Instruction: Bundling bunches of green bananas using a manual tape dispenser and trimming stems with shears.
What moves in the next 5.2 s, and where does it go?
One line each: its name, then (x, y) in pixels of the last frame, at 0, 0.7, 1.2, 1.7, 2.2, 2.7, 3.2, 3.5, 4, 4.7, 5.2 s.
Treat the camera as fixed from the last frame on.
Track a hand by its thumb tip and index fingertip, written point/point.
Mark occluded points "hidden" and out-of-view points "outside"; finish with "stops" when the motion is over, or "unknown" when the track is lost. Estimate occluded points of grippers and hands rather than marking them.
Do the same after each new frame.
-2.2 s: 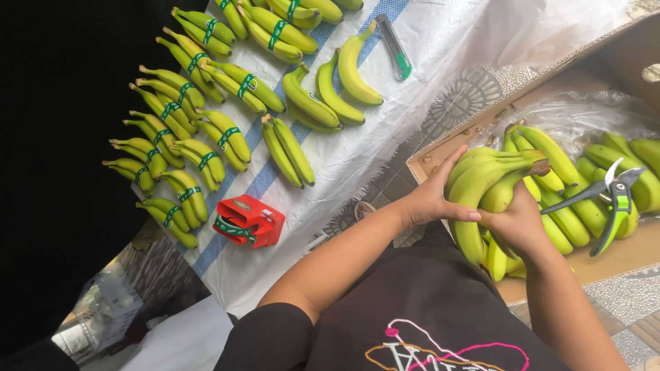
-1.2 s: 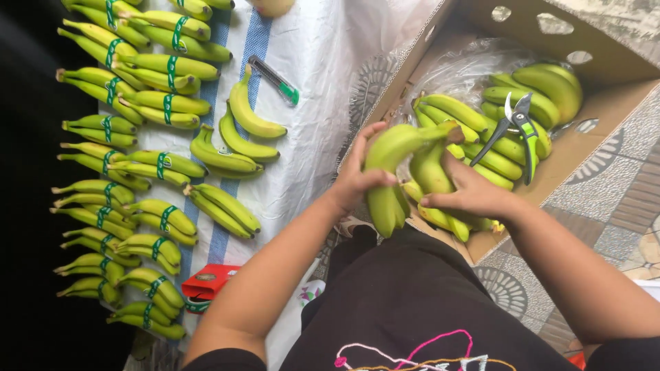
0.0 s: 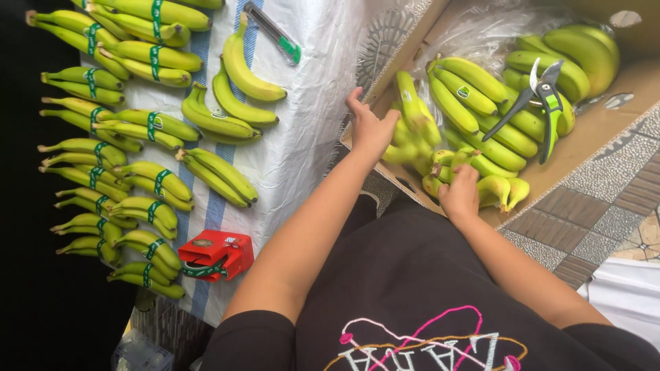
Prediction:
large green banana bunch: (415, 126) (390, 131) stops
small green banana bunch: (219, 175) (219, 175) (220, 166) (179, 229) (190, 202) (158, 227) (197, 275) (232, 292) (247, 285) (230, 271) (247, 268)
single green banana: hidden (461, 166) (335, 149) (216, 158) (204, 193) stops
left hand: (393, 114)/(360, 92) (319, 179)/(312, 167) (243, 166)/(199, 178) (159, 223)/(185, 213) (168, 210)/(196, 204) (124, 229)/(151, 208) (181, 301)/(165, 276) (227, 331)/(205, 304) (255, 308)/(240, 297) (244, 289)/(230, 290) (257, 287)/(239, 286)
right hand: (446, 189)/(456, 170) (445, 184)/(474, 167) (326, 175)/(332, 157) (224, 171)/(213, 151) (189, 212)/(194, 185) (160, 264)/(169, 212) (196, 260)/(203, 245) (224, 266)/(234, 262) (218, 262)/(224, 251) (275, 282)/(289, 277) (288, 274)/(298, 274)

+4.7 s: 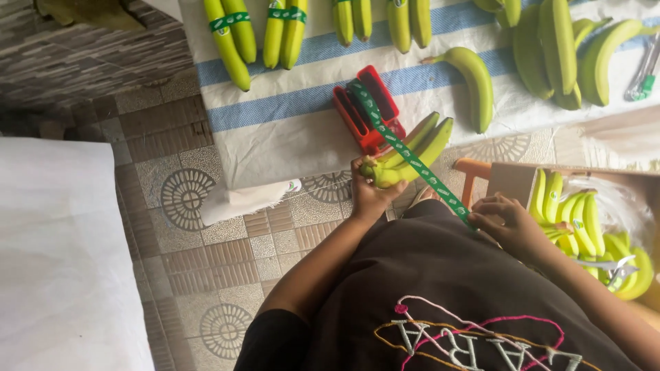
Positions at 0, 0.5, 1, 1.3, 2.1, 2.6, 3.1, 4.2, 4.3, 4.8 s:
small green banana bunch: (410, 155) (414, 168) (406, 171) (415, 174) (424, 201) (417, 203) (420, 195) (499, 182) (485, 177) (456, 157)
left hand: (403, 183)/(372, 164) (407, 193)/(372, 169) (402, 195)/(370, 174) (406, 195)/(377, 173) (416, 224)/(385, 203) (417, 220)/(385, 206) (414, 225)/(384, 199) (520, 191)/(543, 197) (505, 185)/(530, 195) (454, 185)/(442, 116)
right hand: (466, 215)/(468, 222) (462, 218)/(462, 226) (408, 175)/(412, 172) (416, 160)/(407, 163) (429, 122)/(416, 137) (385, 145)/(391, 141) (408, 163)/(415, 159) (502, 119)/(495, 125) (484, 119)/(470, 134) (440, 129)/(409, 169)

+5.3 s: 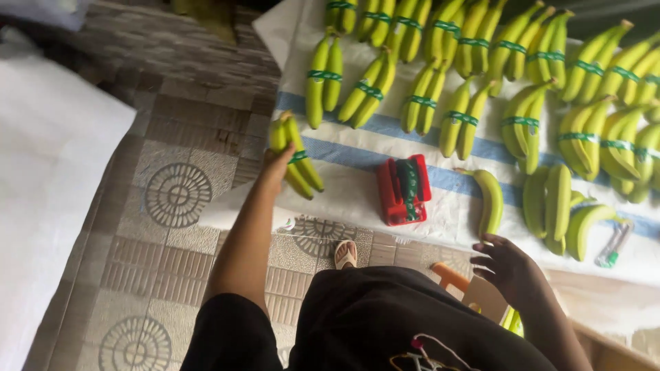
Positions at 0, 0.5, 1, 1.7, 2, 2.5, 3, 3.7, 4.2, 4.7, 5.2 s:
green banana bunch with sticker: (547, 202) (547, 202) (545, 191) (584, 197) (548, 203) (523, 236) (440, 255) (415, 249) (422, 232) (426, 233) (419, 240)
left hand: (302, 139)/(290, 149) (299, 142)/(279, 141) (310, 180)/(292, 167) (611, 214)/(576, 149) (524, 181)/(547, 167) (490, 269)/(489, 186) (425, 290)/(402, 245) (408, 274)/(394, 231) (405, 256)/(392, 219) (411, 256)/(395, 222) (417, 260)/(406, 228)
right hand: (496, 243)/(485, 237) (530, 255)/(543, 251) (529, 209)/(552, 209) (552, 232)/(581, 210) (629, 220)/(577, 204) (546, 226)/(512, 211) (477, 210)/(439, 230) (414, 211)/(416, 211) (447, 280)/(449, 294) (432, 310)/(432, 322) (401, 240)/(396, 242)

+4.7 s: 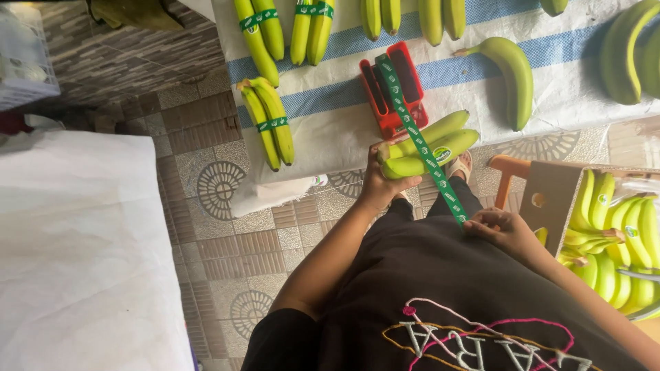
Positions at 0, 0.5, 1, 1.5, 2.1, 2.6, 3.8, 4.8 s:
green banana bunch with sticker: (428, 147) (427, 155) (431, 155) (429, 157) (424, 184) (419, 182) (425, 199) (339, 164)
left hand: (418, 179)/(392, 147) (423, 183)/(401, 152) (422, 182)/(401, 152) (427, 183)/(401, 149) (419, 213)/(393, 176) (419, 203)/(395, 171) (407, 220)/(423, 189) (341, 149)/(334, 155)
right hand: (466, 224)/(470, 235) (414, 161)/(412, 164) (429, 153)/(409, 157) (458, 125)/(408, 140) (423, 128)/(427, 129) (407, 133)/(416, 129) (421, 144)/(414, 144) (409, 170)/(406, 155)

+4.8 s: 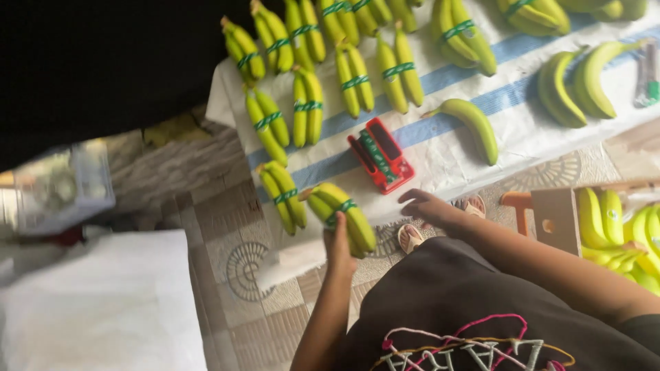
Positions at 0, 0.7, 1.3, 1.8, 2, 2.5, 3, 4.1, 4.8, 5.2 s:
large green banana bunch: (600, 224) (600, 224) (600, 224) (600, 224) (600, 224) (600, 224) (600, 224) (603, 228) (647, 241) (635, 246)
green banana bunch with sticker: (342, 216) (314, 188) (323, 175) stops
single green banana: (474, 123) (474, 123) (474, 123) (474, 123) (474, 123) (473, 123) (523, 123) (471, 114) stops
single green banana: (553, 89) (552, 84) (515, 99) (455, 121) (448, 148) (441, 164) (454, 143) (467, 136) stops
single yellow-green banana: (591, 78) (592, 69) (557, 80) (490, 83) (510, 98) (546, 94) stops
left hand: (341, 203)/(339, 211) (311, 187)/(295, 189) (471, 141)/(443, 129) (467, 102)/(463, 93) (462, 122)/(448, 127) (454, 137)/(434, 152) (469, 126)/(432, 133) (493, 118)/(461, 106) (620, 211)/(655, 159) (567, 235)/outside
right hand: (407, 213)/(402, 201) (562, 111)/(593, 90) (538, 138)/(551, 111) (500, 122)/(509, 88) (526, 125)/(527, 96) (490, 141)/(497, 109) (525, 149)/(528, 140) (598, 243)/(629, 263) outside outside

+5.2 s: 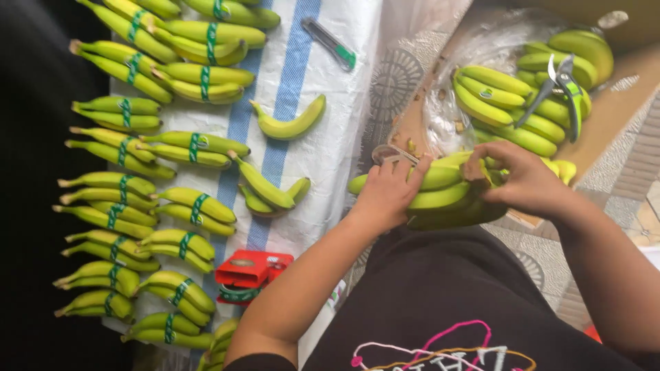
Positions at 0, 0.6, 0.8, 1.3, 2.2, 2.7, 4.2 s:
large green banana bunch: (438, 188) (450, 137) (451, 135) (448, 147) (443, 161) (446, 162) (452, 165)
green and black pruning shears: (560, 86) (560, 86) (560, 86) (550, 125) (510, 168) (518, 160) (519, 171)
left hand: (403, 212)/(430, 158) (436, 179)/(416, 131) (442, 174)/(417, 132) (435, 185)/(418, 143) (428, 196)/(426, 144) (429, 195)/(428, 146) (434, 173)/(436, 155)
right hand: (488, 197)/(473, 163) (523, 111)/(590, 92) (520, 116)/(589, 91) (565, 150)/(532, 144) (550, 200)/(516, 208) (580, 193)/(523, 170) (534, 208)/(541, 210)

